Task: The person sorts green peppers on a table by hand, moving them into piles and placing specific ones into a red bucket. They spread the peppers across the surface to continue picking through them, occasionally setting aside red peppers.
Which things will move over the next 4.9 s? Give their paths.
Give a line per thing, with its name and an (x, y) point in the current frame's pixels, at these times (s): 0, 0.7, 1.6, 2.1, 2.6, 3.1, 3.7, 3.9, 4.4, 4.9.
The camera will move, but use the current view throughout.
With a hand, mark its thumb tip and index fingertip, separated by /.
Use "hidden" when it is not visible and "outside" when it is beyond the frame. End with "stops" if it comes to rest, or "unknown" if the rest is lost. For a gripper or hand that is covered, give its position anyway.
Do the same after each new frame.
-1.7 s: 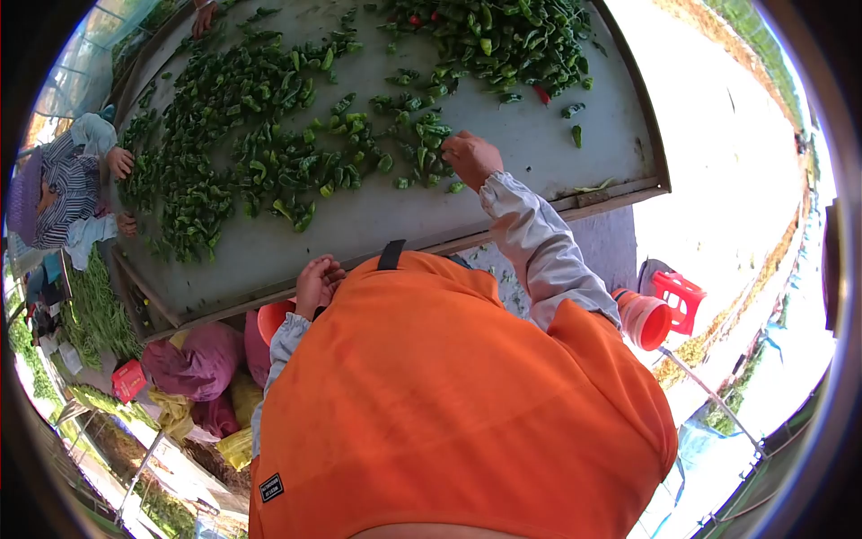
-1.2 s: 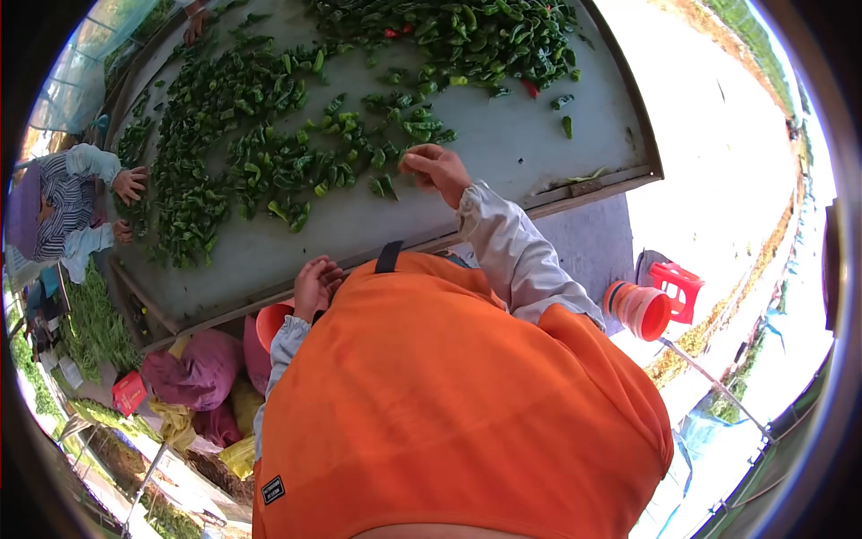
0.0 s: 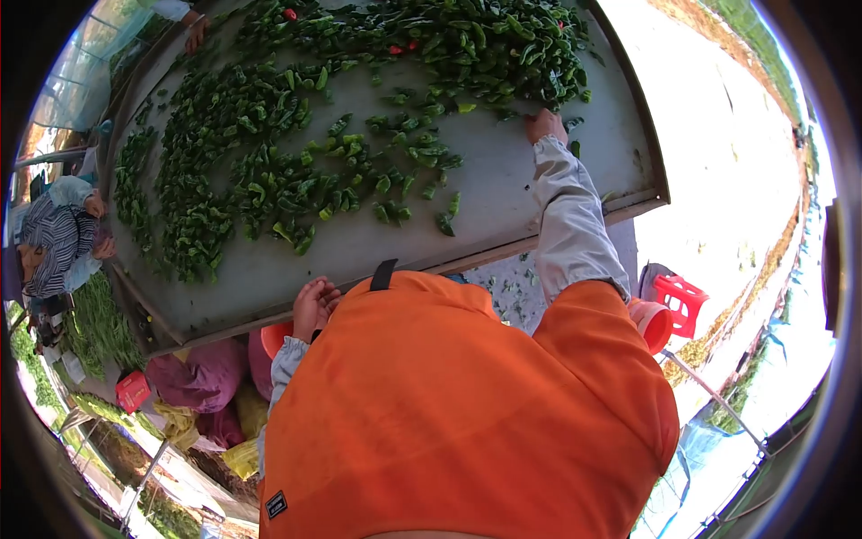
red pepper: hidden hidden (326, 291) (326, 293) (321, 293) hidden hidden hidden (341, 304) (322, 318)
handful of green peppers: hidden hidden (324, 280) (324, 284) (321, 284) (331, 282) (340, 296) (342, 294) (351, 290) (331, 303)
pepper stem: hidden hidden hidden hidden hidden hidden (440, 187) (435, 176) (420, 203) hidden
left hand: (320, 282)/(323, 278) (313, 245)/(344, 242) (316, 270)/(327, 271) (316, 272)/(326, 274) (311, 272)/(322, 272) (315, 260)/(338, 255) (343, 283)/(343, 275) (344, 279)/(345, 273) (353, 277)/(357, 266) (322, 295)/(326, 279)
right hand: (528, 114)/(539, 117) (329, 293)/(320, 272) (396, 129)/(387, 120) (439, 107)/(451, 96) (435, 124)/(445, 117) (335, 296)/(320, 262) (454, 192)/(453, 181) (439, 186)/(436, 184) (426, 213)/(425, 215) (624, 252)/(615, 259)

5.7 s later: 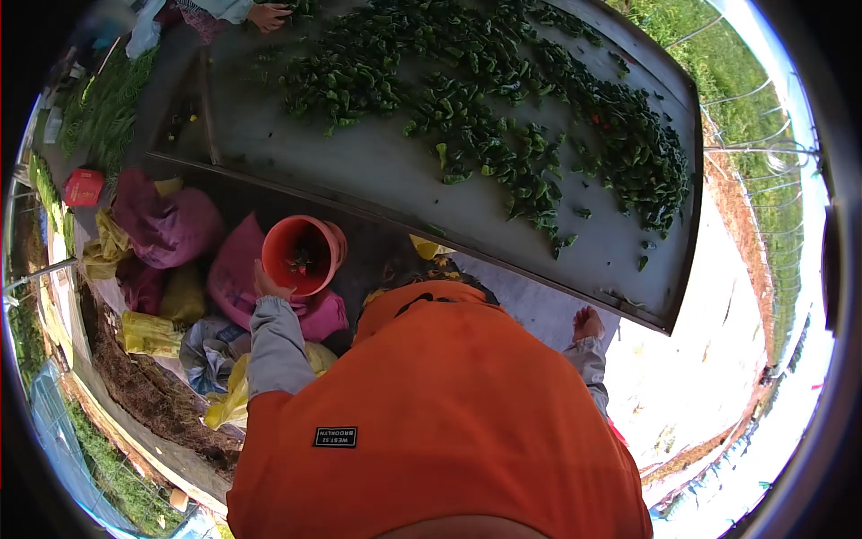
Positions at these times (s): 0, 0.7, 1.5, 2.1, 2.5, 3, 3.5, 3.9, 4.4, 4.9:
left hand: (261, 258)/(274, 257) (315, 250)/(316, 250) (517, 239)/(508, 219) (564, 251)/(569, 243) (465, 131)/(468, 114) (519, 212)/(516, 209) (525, 224)/(517, 217) (558, 237)/(551, 231) (546, 239)/(541, 235) (588, 216)/(593, 198)
right hand: (590, 307)/(588, 306) (573, 303)/(568, 302) (618, 297)/(616, 293) (618, 300)/(616, 293) (616, 302)/(615, 298) (643, 264)/(641, 260) (654, 183)/(661, 172) (642, 180)/(647, 165) (600, 237)/(594, 215) (632, 249)/(628, 239)

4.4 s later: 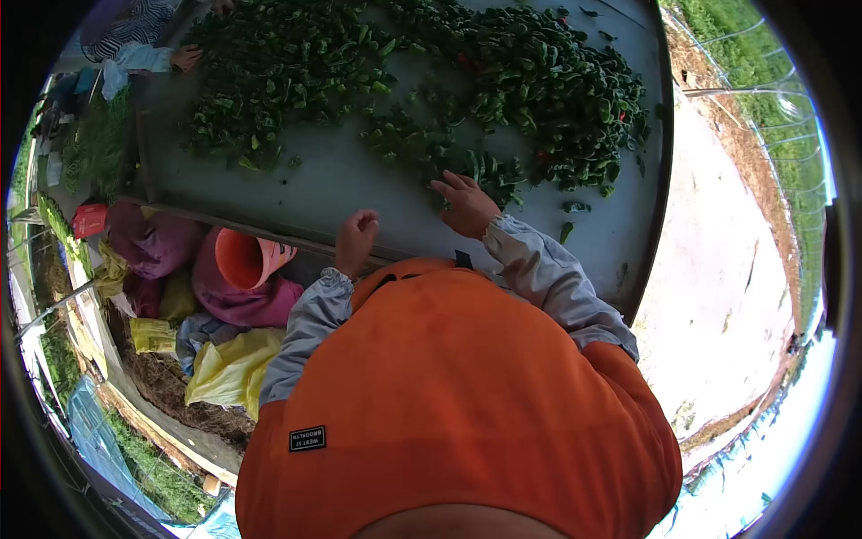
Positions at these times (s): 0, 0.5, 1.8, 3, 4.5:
handful of green peppers: hidden hidden hidden (447, 235) (397, 219)
left hand: (374, 223)/(374, 218) (423, 186)/(428, 161) (429, 151)/(420, 149) (463, 218)/(464, 225) (405, 191)/(416, 194)
right hand: (449, 210)/(436, 182) (521, 217)/(515, 204) (498, 156)/(497, 149) (478, 224)/(480, 200) (485, 164)/(483, 156)

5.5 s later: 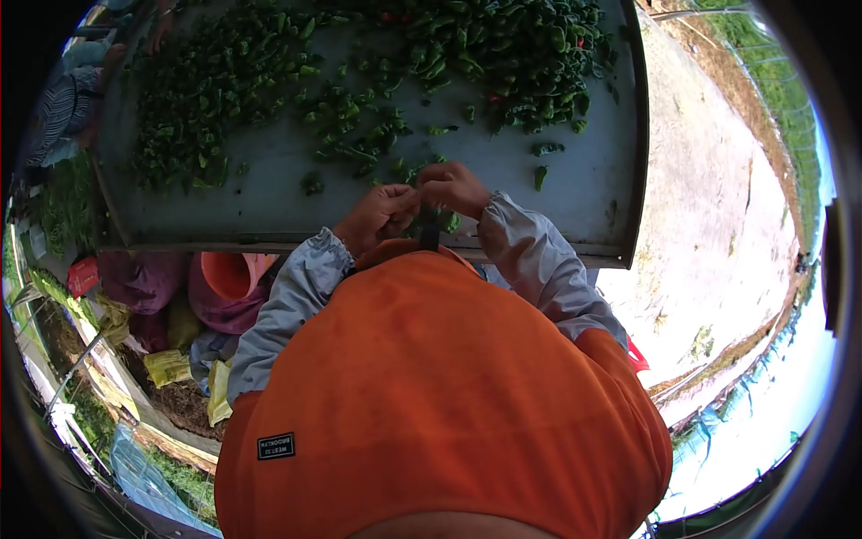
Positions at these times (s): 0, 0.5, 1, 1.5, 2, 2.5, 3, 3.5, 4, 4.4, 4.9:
handful of green peppers: (401, 212) (361, 219) (340, 228) (351, 224) (369, 213) (347, 236) (332, 237) (318, 247) (317, 247) (334, 269) (391, 275)
left hand: (415, 188)/(413, 208) (368, 189)/(376, 199) (340, 200)/(349, 208) (354, 196)/(361, 204) (358, 181)/(372, 192) (344, 203)/(355, 217) (323, 209)/(332, 222) (308, 218)/(318, 217) (310, 217)/(323, 231) (318, 231)/(355, 235) (365, 235)/(390, 250)
right hand: (423, 193)/(419, 193) (458, 129)/(454, 125) (427, 107)/(427, 104) (413, 134)/(417, 131) (373, 184)/(373, 184) (395, 123)/(399, 127) (355, 137)/(359, 132) (357, 134)/(369, 129) (320, 231)/(326, 220) (331, 276)/(323, 265) (394, 301)/(373, 276)

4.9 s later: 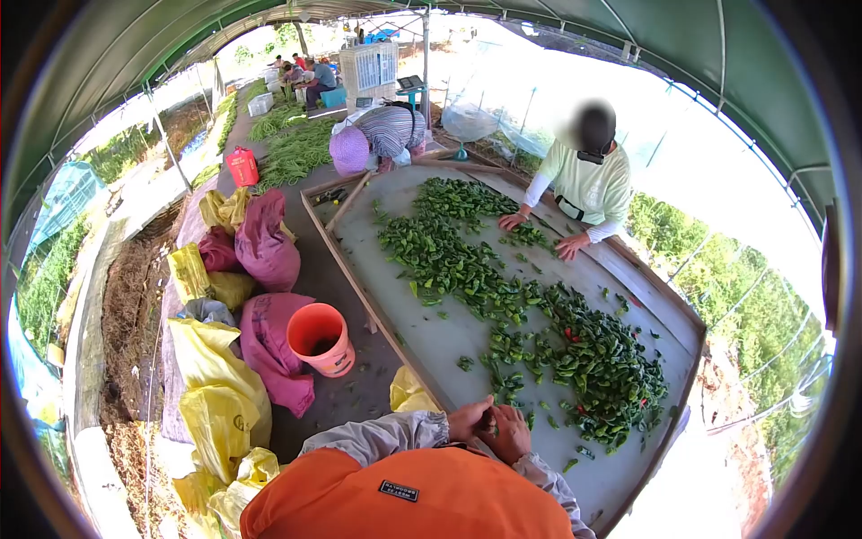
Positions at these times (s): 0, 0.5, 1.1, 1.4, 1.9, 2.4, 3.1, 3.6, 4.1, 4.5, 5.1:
left hand: (490, 398)/(494, 415) (512, 421)/(522, 440) (523, 446)/(525, 457) (507, 437)/(509, 445) (493, 414)/(494, 420) (471, 390)/(472, 394) (474, 392)/(475, 394) (471, 391)/(472, 393) (487, 401)/(489, 400) (495, 431)/(509, 434) (498, 379)/(512, 375)
right hand: (482, 431)/(491, 409) (500, 447)/(503, 430) (527, 466)/(530, 463) (525, 518)/(523, 519) (512, 486)/(511, 488) (521, 456)/(519, 457) (537, 444)/(538, 443) (534, 446)/(533, 446) (533, 446)/(531, 447) (520, 456)/(528, 454) (514, 467)/(515, 465)

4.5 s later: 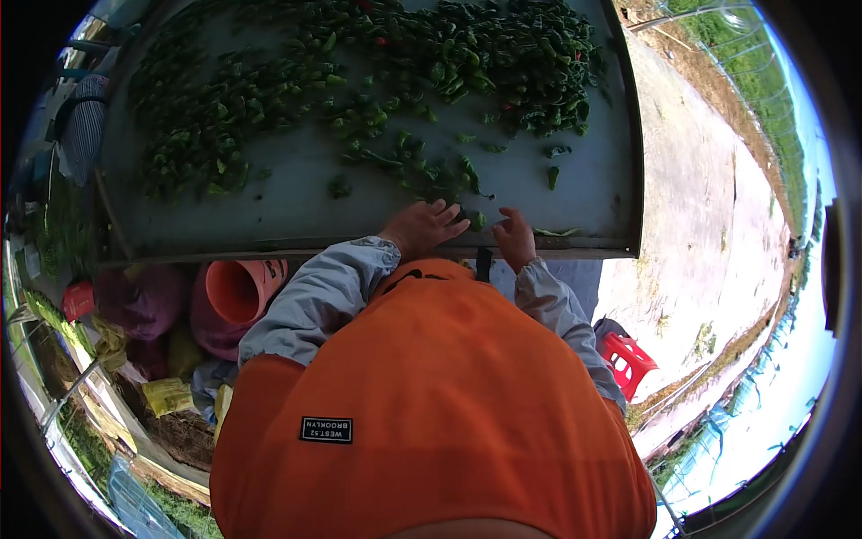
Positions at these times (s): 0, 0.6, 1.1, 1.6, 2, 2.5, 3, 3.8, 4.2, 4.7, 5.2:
red pepper: (380, 40) (380, 40) (380, 40) (380, 40) (386, 61) (395, 91) (394, 88) (385, 81) (365, 112) (343, 153) (354, 143)
left hand: (447, 234)/(465, 222) (388, 173)/(398, 151) (225, 158)/(216, 150) (371, 56)/(368, 40) (410, 48)/(408, 22) (417, 148)/(432, 119) (358, 105)/(356, 103) (392, 83)/(385, 82) (355, 116)/(353, 115) (335, 131)/(339, 132) (348, 130)/(355, 144)
right hand: (497, 225)/(502, 211) (501, 236)/(499, 230) (524, 215)/(527, 217) (519, 214)/(527, 215) (518, 214)/(527, 214) (517, 214)/(525, 220) stops

